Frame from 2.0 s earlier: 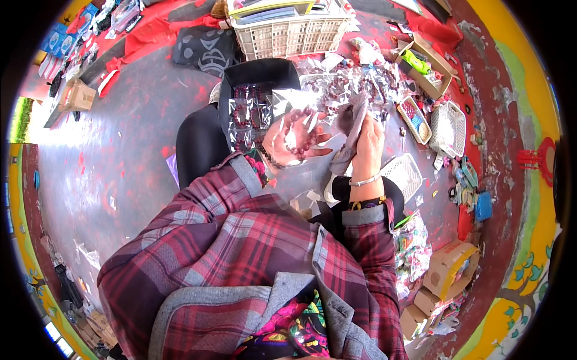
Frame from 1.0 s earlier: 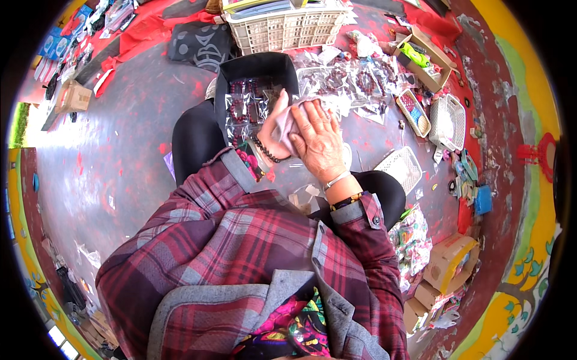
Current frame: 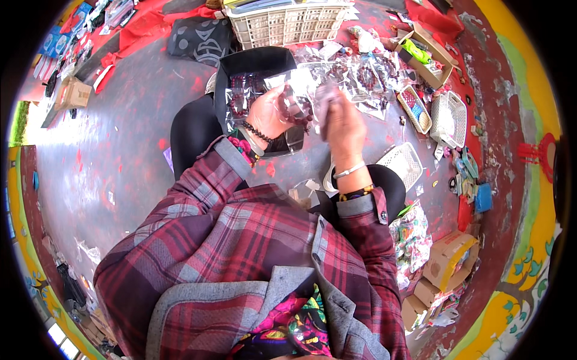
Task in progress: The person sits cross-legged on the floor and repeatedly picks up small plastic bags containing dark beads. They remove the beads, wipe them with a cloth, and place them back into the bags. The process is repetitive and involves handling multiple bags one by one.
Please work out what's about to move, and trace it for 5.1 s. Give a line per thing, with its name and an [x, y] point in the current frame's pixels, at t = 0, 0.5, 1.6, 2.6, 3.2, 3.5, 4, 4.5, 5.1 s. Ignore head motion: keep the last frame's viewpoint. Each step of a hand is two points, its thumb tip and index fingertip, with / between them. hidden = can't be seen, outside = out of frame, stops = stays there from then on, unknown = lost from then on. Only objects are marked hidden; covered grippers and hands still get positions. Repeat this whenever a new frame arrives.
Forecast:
mauve wiping cloth: [326, 103] [337, 115] [311, 112] [332, 147] [334, 146] [369, 132] [283, 119] [318, 98] [343, 113]
clear bag with dark red bead bracelet: [296, 101] [248, 56] [248, 101] hidden hidden hidden hidden hidden hidden
clear bag with dark red bead bracelet: hidden hidden hidden [333, 79] [338, 59] [325, 77] [303, 96] [309, 128] [278, 95]
left hand: [281, 84]/[297, 84] [234, 45]/[241, 41] [244, 100]/[242, 99] [341, 92]/[334, 69] [334, 63]/[333, 56] [308, 68]/[331, 61] [284, 95]/[310, 89] [305, 105]/[325, 105] [261, 78]/[285, 70]
right hand: [332, 105]/[334, 95] [350, 105]/[354, 93] [321, 105]/[320, 97] [345, 146]/[338, 137] [347, 139]/[338, 132] [394, 123]/[379, 113] [296, 134]/[293, 105] [323, 104]/[332, 83] [362, 102]/[344, 98]

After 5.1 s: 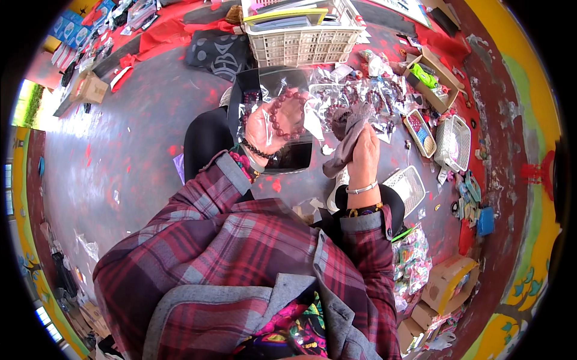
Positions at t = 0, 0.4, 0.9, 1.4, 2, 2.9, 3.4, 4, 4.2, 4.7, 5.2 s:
mauve wiping cloth: [349, 133] [320, 138] [327, 149] [345, 142] [308, 125] [310, 114] [317, 128] [303, 122] [293, 126] [310, 137] [306, 144]
clear bag with dark red bead bracelet: [289, 113] [308, 128] [310, 140] [297, 117] [319, 140] [289, 125] [250, 123] [245, 143] [244, 145] [243, 147] [248, 135]
left hand: [274, 96]/[297, 90] [309, 116]/[324, 121] [314, 124]/[306, 129] [288, 115]/[309, 99] [300, 110]/[330, 114] [286, 107]/[307, 105] [250, 123]/[251, 119] [247, 148]/[241, 144] [247, 151]/[235, 141] [253, 163]/[252, 162] [261, 128]/[258, 126]
right hand: [367, 124]/[350, 120] [333, 126]/[329, 119] [346, 130]/[333, 127] [368, 129]/[354, 122] [310, 133]/[320, 107] [323, 117]/[328, 106] [325, 118]/[327, 112] [311, 115]/[313, 110] [302, 121]/[303, 116] [320, 131]/[320, 126] [318, 144]/[316, 138]

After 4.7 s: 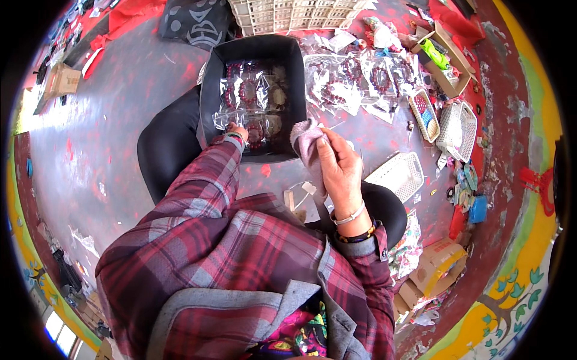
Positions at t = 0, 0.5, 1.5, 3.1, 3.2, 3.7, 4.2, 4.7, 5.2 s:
mauve wiping cloth: [307, 146] [301, 155] [329, 171] [374, 158] [371, 160] [319, 112] [374, 132] [328, 113] [343, 133]
clear bag with dark red bead bracelet: hidden hidden [319, 72] [300, 135] [299, 135] [301, 163] [282, 133] [302, 148] [314, 158]
left hand: [241, 140]/[240, 138] [249, 105]/[244, 103] [322, 82]/[317, 76] [275, 99]/[322, 103] [274, 99]/[321, 101] [293, 120]/[332, 125] [271, 100]/[305, 94] [291, 115]/[315, 124] [309, 141]/[323, 142]
right hand: [321, 140]/[320, 129] [316, 157]/[314, 146] [345, 169]/[332, 160] [381, 152]/[378, 135] [382, 156]/[383, 134] [314, 151]/[321, 119] [376, 146]/[377, 128] [333, 140]/[338, 118] [360, 129]/[361, 115]

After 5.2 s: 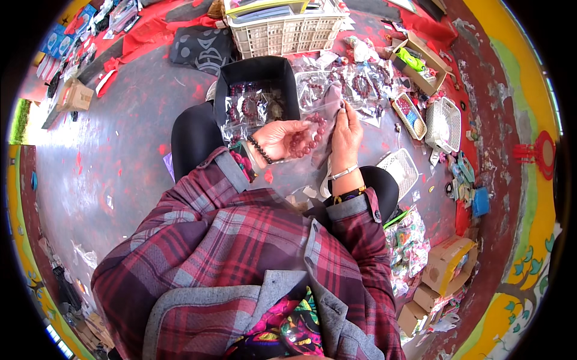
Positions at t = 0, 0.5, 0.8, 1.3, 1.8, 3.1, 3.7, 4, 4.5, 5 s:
mauve wiping cloth: [329, 117] [332, 104] [273, 115] [327, 126] [307, 131] [283, 129] [284, 130] [290, 137] [341, 145] [337, 147]
clear bag with dark red bead bracelet: [307, 136] [289, 119] [293, 116] [291, 120] [226, 63] [242, 93] stops
left hand: [301, 121]/[312, 122] [280, 105]/[297, 95] [272, 93]/[309, 98] [280, 98]/[303, 97] [218, 55]/[220, 52] [247, 99]/[238, 92] [245, 103]/[239, 96] [280, 81]/[281, 75] [327, 121]/[326, 99] [323, 103]/[326, 93]
right hand: [342, 110]/[341, 101] [339, 115]/[343, 99] [289, 137]/[282, 115] [338, 114]/[337, 107] [318, 123]/[316, 115] [293, 128]/[290, 122] [296, 129]/[292, 123] [303, 141]/[300, 134] [358, 142]/[346, 138] [354, 141]/[342, 139]

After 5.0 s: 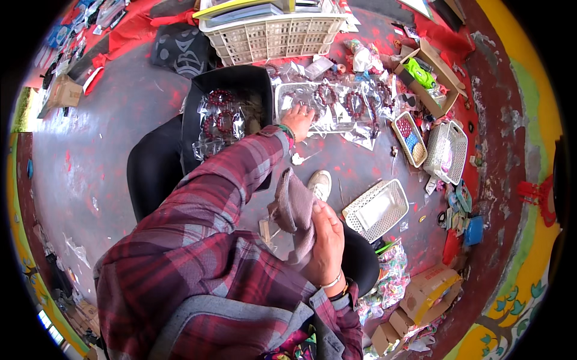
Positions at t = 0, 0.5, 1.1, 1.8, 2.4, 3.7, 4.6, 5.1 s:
mauve wiping cloth: [294, 211] [270, 201] [269, 170] [260, 197] [283, 161] [247, 196] [267, 201] [201, 162]
clear bag with dark red bead bracelet: [299, 114] [241, 128] [170, 175] [194, 219] [189, 186] [218, 168] [217, 179] [225, 171]
left hand: [306, 121]/[311, 109] [239, 108]/[262, 106] [177, 141]/[197, 130] [195, 169]/[236, 174] [198, 152]/[222, 137] [220, 144]/[228, 125] [196, 139]/[232, 135] [201, 142]/[234, 148]
right hand: [317, 205]/[303, 199] [289, 187]/[275, 186] [282, 158]/[277, 143] [262, 164]/[256, 164] [292, 165]/[305, 138] [243, 171]/[244, 158] [270, 160]/[265, 155] [219, 193]/[210, 170]

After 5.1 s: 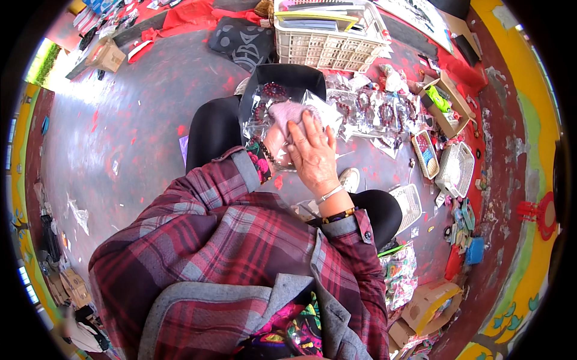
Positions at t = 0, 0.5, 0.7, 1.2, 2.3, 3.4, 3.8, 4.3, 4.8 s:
mauve wiping cloth: [288, 115] [350, 141] [358, 147] [349, 151] [338, 147] [355, 160] [384, 154] [305, 126] [349, 131]
clear bag with dark red bead bracelet: [308, 126] [307, 147] [283, 135] [288, 108] [295, 99] hidden hidden hidden hidden
clear bag with dark red bead bracelet: hidden hidden hidden [340, 98] [340, 98] [358, 103] [331, 98] [334, 119] [324, 150]
left hand: [287, 104]/[315, 113] [304, 137]/[318, 134] [280, 120]/[282, 122] [283, 104]/[283, 103] [302, 89]/[302, 86] [348, 108]/[351, 102] [318, 86]/[339, 90] [302, 95]/[333, 112] [309, 116]/[335, 130]
right hand: [296, 145]/[296, 123] [363, 131]/[362, 126] [374, 140]/[371, 132] [365, 149]/[360, 144] [355, 146]/[345, 143] [371, 158]/[362, 152] [402, 156]/[392, 145] [314, 154]/[317, 130] [353, 132]/[357, 122]

